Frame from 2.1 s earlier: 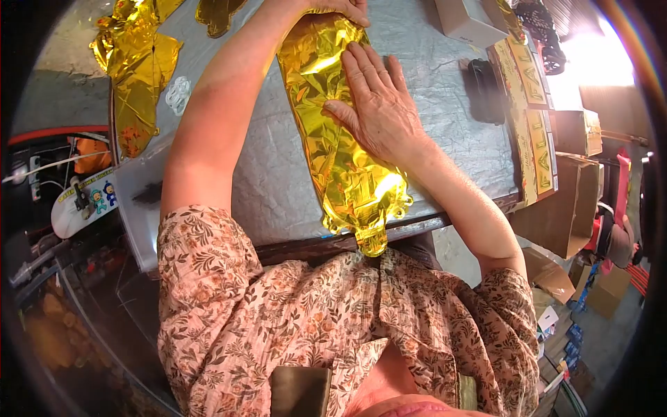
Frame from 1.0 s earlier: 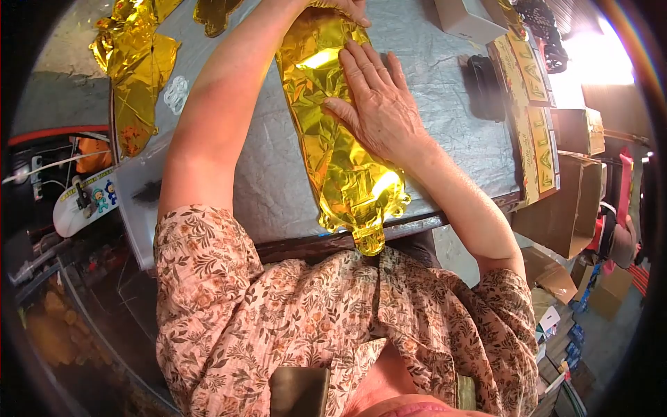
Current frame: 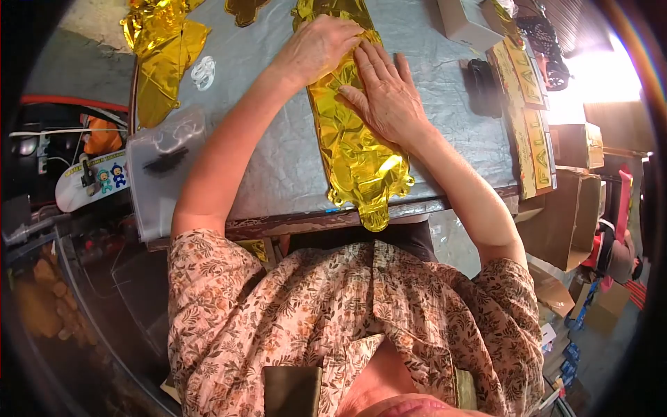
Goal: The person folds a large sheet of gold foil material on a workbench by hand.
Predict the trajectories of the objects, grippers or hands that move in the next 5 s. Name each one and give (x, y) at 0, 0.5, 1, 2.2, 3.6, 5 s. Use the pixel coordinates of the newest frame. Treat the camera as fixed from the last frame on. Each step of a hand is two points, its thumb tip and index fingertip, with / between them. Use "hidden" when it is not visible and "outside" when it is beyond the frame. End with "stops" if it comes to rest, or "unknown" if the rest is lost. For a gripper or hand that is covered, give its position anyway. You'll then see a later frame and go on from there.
left hand: (357, 40)/(361, 27) (361, 24)/(363, 19) (366, 29)/(368, 19) (351, 35)/(360, 23) (366, 37)/(369, 28) unknown
right hand: (342, 90)/(362, 45) (341, 90)/(359, 46) (343, 92)/(359, 47) (339, 98)/(348, 54) (335, 104)/(344, 57) unknown

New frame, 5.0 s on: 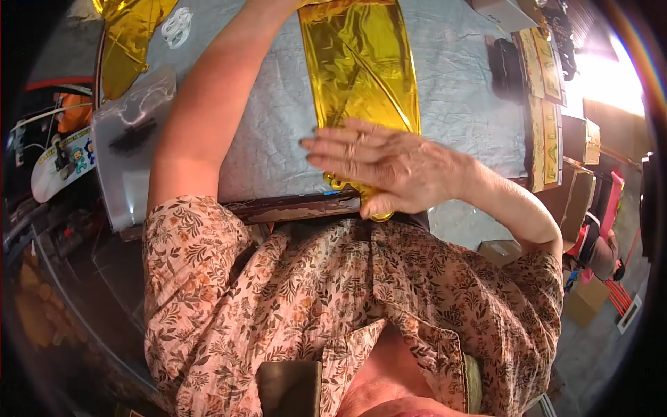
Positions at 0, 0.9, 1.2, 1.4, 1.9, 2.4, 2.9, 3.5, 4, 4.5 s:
gold foil balloon: hidden (359, 58) (360, 56) (363, 57) (366, 52) (367, 57) (375, 54) (371, 55) (378, 53) (377, 55)

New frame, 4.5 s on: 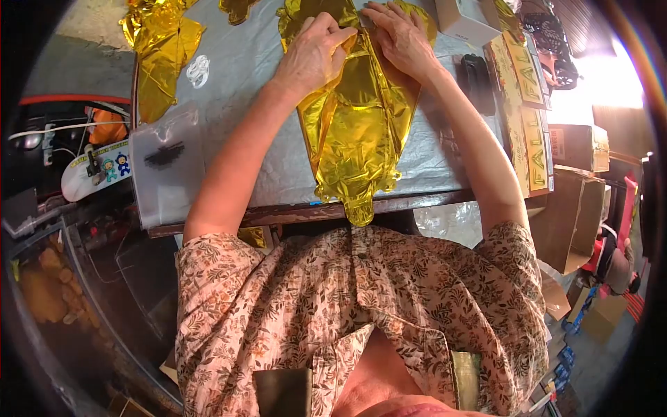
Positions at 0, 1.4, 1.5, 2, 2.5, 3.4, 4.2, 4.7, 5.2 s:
gold foil balloon: (354, 90) (354, 94) (355, 92) (351, 90) (351, 90) (360, 92) (372, 83) (368, 91) (373, 93)
left hand: (341, 48)/(354, 31) (340, 49)/(363, 30) (340, 51)/(361, 30) (333, 15)/(343, 0) (339, 8)/(350, 1) (355, 12)/(348, 2) (375, 26)/(343, 4) (371, 22)/outside (361, 24)/(350, 1)
right hand: (378, 29)/(364, 9) (372, 27)/(353, 11) (373, 28)/(354, 12) (370, 32)/(352, 12) (373, 33)/(353, 11) (407, 57)/(411, 36) (414, 54)/(422, 33) (416, 50)/(433, 38) (421, 45)/(441, 43)

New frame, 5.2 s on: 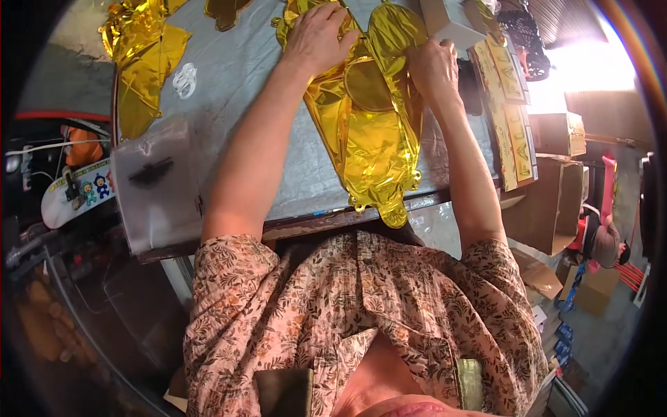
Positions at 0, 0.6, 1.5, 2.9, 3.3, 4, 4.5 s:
gold foil balloon: (365, 99) (366, 102) (367, 102) (357, 101) (351, 106) (344, 111) (346, 117)
left hand: (354, 31)/(343, 8) (355, 29)/(341, 9) (355, 34)/(344, 8) (323, 7)/outside (308, 86)/(285, 50) (331, 111)/(318, 70) (336, 129)/(328, 76)
right hand: (410, 51)/(428, 48) (411, 45)/(432, 42) (404, 30)/(412, 8) (385, 60)/(373, 41) (368, 55)/(357, 42) (381, 56)/(364, 36) (366, 59)/(376, 32)

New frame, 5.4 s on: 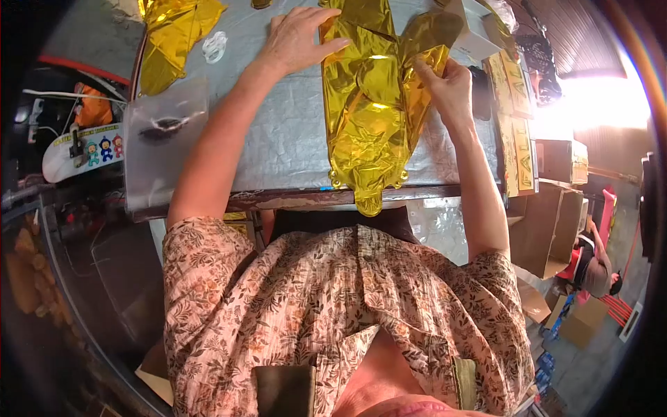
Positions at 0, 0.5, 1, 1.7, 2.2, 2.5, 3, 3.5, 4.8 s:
left hand: (343, 41)/(339, 12) (347, 47)/(340, 9) (346, 49)/(339, 11) (387, 45)/(396, 31) (385, 48)/(391, 35) (384, 48)/(387, 38) (380, 50)/(387, 37) (382, 58)/(387, 42) (316, 30)/(319, 18)
right hand: (416, 61)/(417, 61) (425, 65)/(425, 63) (427, 65)/(426, 64) (426, 66)/(428, 64) (429, 67)/(430, 64) (428, 65)/(429, 62) (409, 54)/(411, 50) (426, 64)/(405, 34) (409, 60)/(393, 39)

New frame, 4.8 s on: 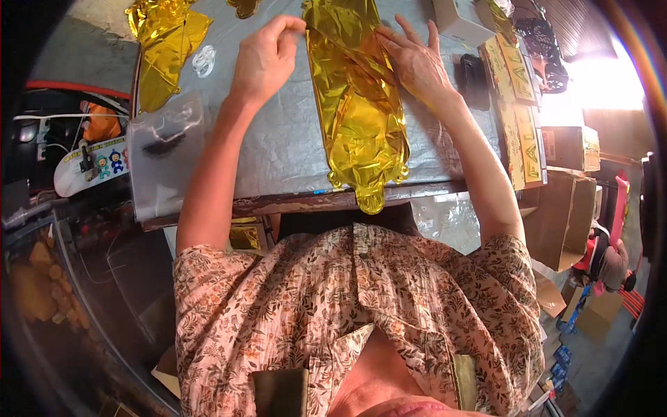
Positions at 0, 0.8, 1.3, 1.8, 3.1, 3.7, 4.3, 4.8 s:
left hand: (295, 35)/(298, 22) (417, 164)/(400, 155) (407, 155)/(395, 155) (368, 84)/(365, 77) (361, 37)/(382, 33) (361, 38)/(381, 33) (359, 39)/(380, 32) (357, 41)/(381, 32)
right hand: (399, 53)/(380, 34) (389, 56)/(375, 37) (390, 55)/(374, 33) (393, 56)/(377, 35) (395, 61)/(382, 34) (396, 74)/(377, 44) (403, 164)/(372, 129) (343, 109)/(320, 85)

